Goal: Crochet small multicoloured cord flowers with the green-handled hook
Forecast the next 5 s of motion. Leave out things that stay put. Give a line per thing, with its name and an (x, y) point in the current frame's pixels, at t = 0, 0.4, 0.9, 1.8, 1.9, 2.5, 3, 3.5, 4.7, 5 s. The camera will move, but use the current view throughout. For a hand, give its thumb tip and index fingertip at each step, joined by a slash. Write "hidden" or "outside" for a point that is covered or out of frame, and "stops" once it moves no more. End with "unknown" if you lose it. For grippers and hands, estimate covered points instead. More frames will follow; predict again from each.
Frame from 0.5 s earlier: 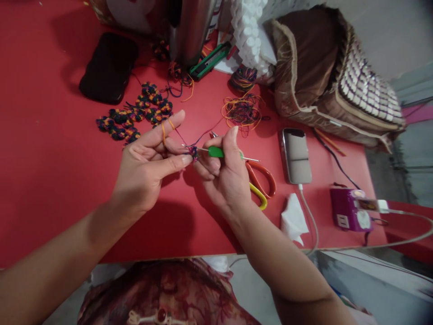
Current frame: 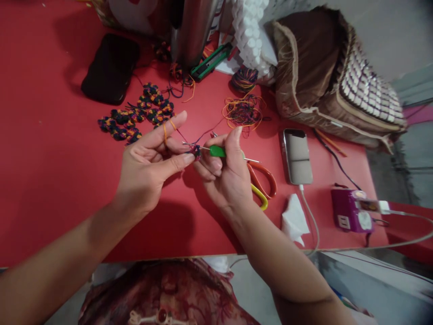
green-handled crochet hook: (223, 153) (220, 153) (223, 158) (225, 154) (224, 155) (224, 171) (233, 166) (250, 163) (225, 154) (225, 157)
left hand: (200, 156)/(185, 115) (196, 148)/(186, 115) (200, 150)/(187, 105) (197, 147)/(181, 112) (197, 148)/(182, 113) (200, 152)/(185, 112) (195, 147)/(180, 110) (199, 152)/(189, 115) (194, 148)/(183, 113) (196, 152)/(192, 116)
right hand: (240, 108)/(209, 148) (229, 111)/(204, 144) (225, 114)/(203, 156) (234, 112)/(204, 138) (231, 118)/(200, 143) (218, 152)/(197, 151) (238, 138)/(207, 148) (254, 122)/(218, 157) (234, 116)/(205, 150) (227, 124)/(201, 147)

